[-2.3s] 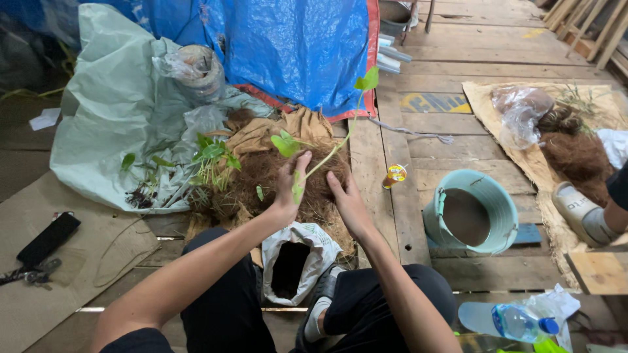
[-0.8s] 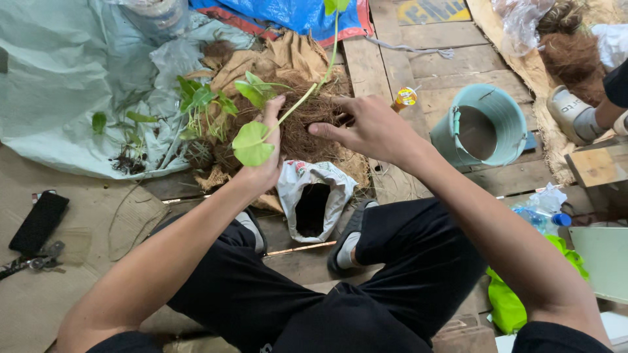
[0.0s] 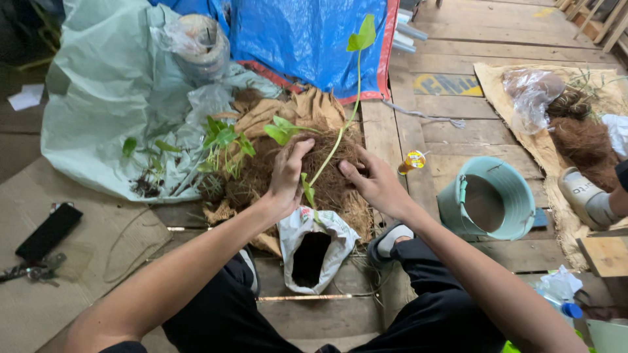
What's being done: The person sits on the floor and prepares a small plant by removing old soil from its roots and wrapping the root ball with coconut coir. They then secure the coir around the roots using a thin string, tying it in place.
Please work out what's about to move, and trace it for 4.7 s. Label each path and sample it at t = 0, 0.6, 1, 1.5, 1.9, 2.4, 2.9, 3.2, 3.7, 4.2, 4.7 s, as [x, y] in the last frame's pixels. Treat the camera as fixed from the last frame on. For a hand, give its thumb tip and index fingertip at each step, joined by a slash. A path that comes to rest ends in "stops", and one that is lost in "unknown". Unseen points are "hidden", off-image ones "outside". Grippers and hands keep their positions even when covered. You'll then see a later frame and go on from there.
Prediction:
small plant with coir-wrapped root ball: [326, 167] [317, 171] [312, 158] [328, 164] [324, 171] [324, 173] [325, 172] [328, 172] [326, 173] [326, 168] [326, 164]
left hand: [307, 143]/[315, 140] [287, 154]/[298, 152] [283, 146]/[306, 144] [305, 144]/[325, 150] [303, 148]/[315, 154] [300, 151]/[311, 162] [301, 151]/[314, 155] [308, 159]/[321, 153] [320, 159]/[333, 159] [314, 153]/[318, 155] [327, 150]/[321, 147]
right hand: [343, 165]/[341, 145] [328, 166]/[330, 141] [323, 150]/[327, 135] [347, 148]/[348, 135] [340, 166]/[350, 144] [337, 171]/[342, 149] [343, 165]/[350, 150] [343, 159]/[352, 143] [340, 161]/[335, 154] [380, 140]/[364, 135] [349, 148]/[340, 143]

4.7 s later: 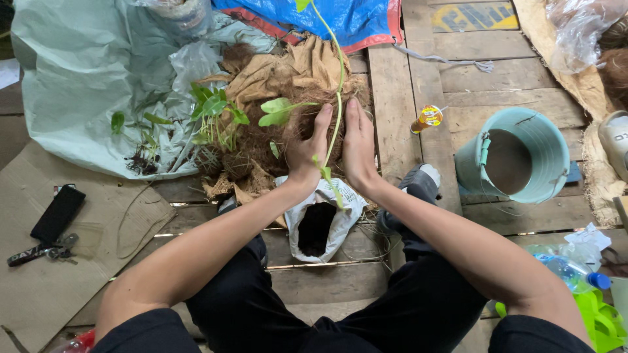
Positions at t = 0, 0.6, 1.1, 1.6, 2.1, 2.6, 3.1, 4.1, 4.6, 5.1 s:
small plant with coir-wrapped root ball: [328, 126] [335, 121] [344, 117] [369, 98] [351, 108] [341, 124] [336, 131] [331, 145] [330, 146] [366, 114]
left hand: [327, 109]/[322, 105] [319, 108]/[320, 95] [322, 106]/[329, 88] [331, 132]/[316, 89] [337, 118]/[323, 81] [324, 105]/[325, 86] [316, 105]/[323, 91] [315, 116]/[324, 112] [312, 126]/[323, 118] [323, 134]/[316, 103]
right hand: [354, 105]/[344, 99] [352, 106]/[349, 89] [371, 85]/[337, 89] [405, 77]/[368, 75] [388, 88]/[355, 85] [368, 106]/[355, 87] [359, 104]/[337, 96] [355, 111]/[327, 119] [348, 116]/[328, 119] [394, 89]/[366, 88]

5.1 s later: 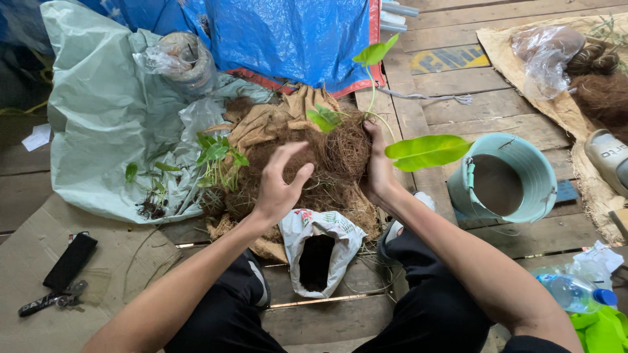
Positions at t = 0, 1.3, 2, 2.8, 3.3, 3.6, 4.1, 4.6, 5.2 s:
small plant with coir-wrapped root ball: [348, 147] [316, 162] [297, 179] [299, 187] [286, 187] [285, 190] [287, 182] [288, 167] [286, 166]
thin pale string: hidden hidden hidden hidden hidden hidden hidden [329, 138] [308, 147]
left hand: [310, 169]/[303, 142] [300, 145]/[306, 138] [273, 159]/[288, 163] [278, 169]/[290, 170] [267, 171]/[272, 171] [266, 172]/[270, 172] [268, 165]/[280, 166] [266, 152]/[280, 149] [261, 152]/[283, 148]
right hand: [370, 124]/[346, 125] [321, 166]/[318, 135] [357, 175]/[356, 170] [385, 212]/[382, 210] [367, 227]/[372, 226] [367, 229]/[372, 224] [362, 167]/[364, 164] [337, 130]/[345, 132] [314, 155]/[314, 153]

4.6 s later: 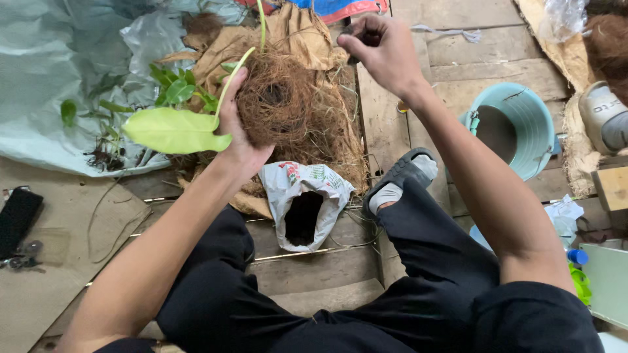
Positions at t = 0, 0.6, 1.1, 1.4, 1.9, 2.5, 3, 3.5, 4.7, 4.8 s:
small plant with coir-wrapped root ball: [274, 98] [272, 99] [266, 107] [278, 114] [290, 109] [128, 124] [195, 120] [240, 107] [232, 100] [213, 97]
thin pale string: [332, 53] [306, 75] [330, 120] [352, 76] [344, 111] [290, 110] [363, 80] [316, 112] [321, 106] [321, 101]
left hand: [241, 73]/[262, 67] [233, 77]/[266, 69] [225, 71]/[272, 68] [244, 76]/[289, 73] [251, 80]/[297, 75] [55, 106]/[117, 95] [147, 99]/[211, 85] [201, 82]/[244, 78] [189, 73]/[233, 66] [163, 70]/[207, 58]
right hand: [346, 41]/[356, 45] [314, 89]/[314, 83] [339, 125]/[342, 113] [379, 80]/[373, 61] [345, 122]/[339, 94] [398, 130]/[392, 131] [403, 66]/[389, 80] [341, 118]/[337, 116] [365, 110]/[370, 107] [382, 101]/[385, 98]

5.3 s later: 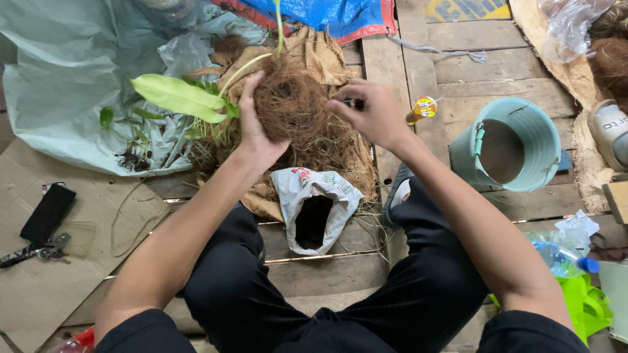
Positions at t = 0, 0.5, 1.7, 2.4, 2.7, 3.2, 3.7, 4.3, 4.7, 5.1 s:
small plant with coir-wrapped root ball: [289, 100] [212, 88] [266, 119] [369, 148] [355, 179] [334, 192] [349, 188] [295, 172] [257, 172] [252, 167]
thin pale string: [325, 102] [315, 89] hidden hidden hidden hidden hidden hidden hidden hidden
thin pale string: hidden hidden [437, 243] [437, 243] [437, 243] [429, 233] [395, 189] [353, 162] [344, 159] [348, 158]
left hand: [259, 72]/[288, 73] [175, 60]/[207, 63] [242, 92]/[266, 94] [360, 120]/[376, 124] [346, 158]/[362, 159] [321, 173]/[343, 177] [334, 169]/[358, 169] [281, 157]/[296, 159] [229, 168]/[251, 154] [223, 163]/[246, 148]
right hand: [334, 107]/[339, 104] [389, 95]/[394, 93] [384, 140]/[378, 126] [436, 187]/[437, 184] [420, 216]/[428, 211] [432, 197]/[432, 198] [369, 170]/[371, 166] [383, 181]/[384, 175] [407, 174]/[410, 171] [424, 165]/[418, 172]

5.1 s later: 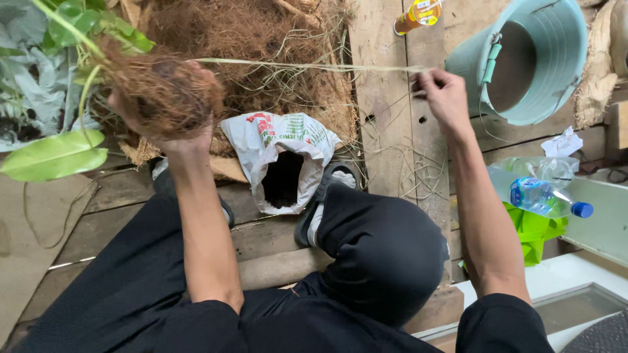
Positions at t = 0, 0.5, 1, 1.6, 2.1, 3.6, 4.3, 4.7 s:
small plant with coir-wrapped root ball: [165, 96] [166, 90] [28, 120] [138, 93] [193, 93] [132, 116] [81, 104] [28, 140]
thin pale string: [319, 67] [350, 34] [256, 88] [274, 62] [354, 99] [292, 58] [253, 76] [187, 92]
left hand: [109, 97]/[144, 62] [129, 96]/[156, 59] outside/[7, 114] [82, 97]/[104, 57] [140, 79]/[182, 57] [60, 109]/[102, 80] [5, 134]/[68, 82] outside/[34, 107]
right hand: [423, 69]/[412, 77] [534, 12]/[510, 21] [435, 78]/[412, 101] outside [413, 101]/[414, 92] outside [450, 6]/outside [286, 129]/[286, 111]

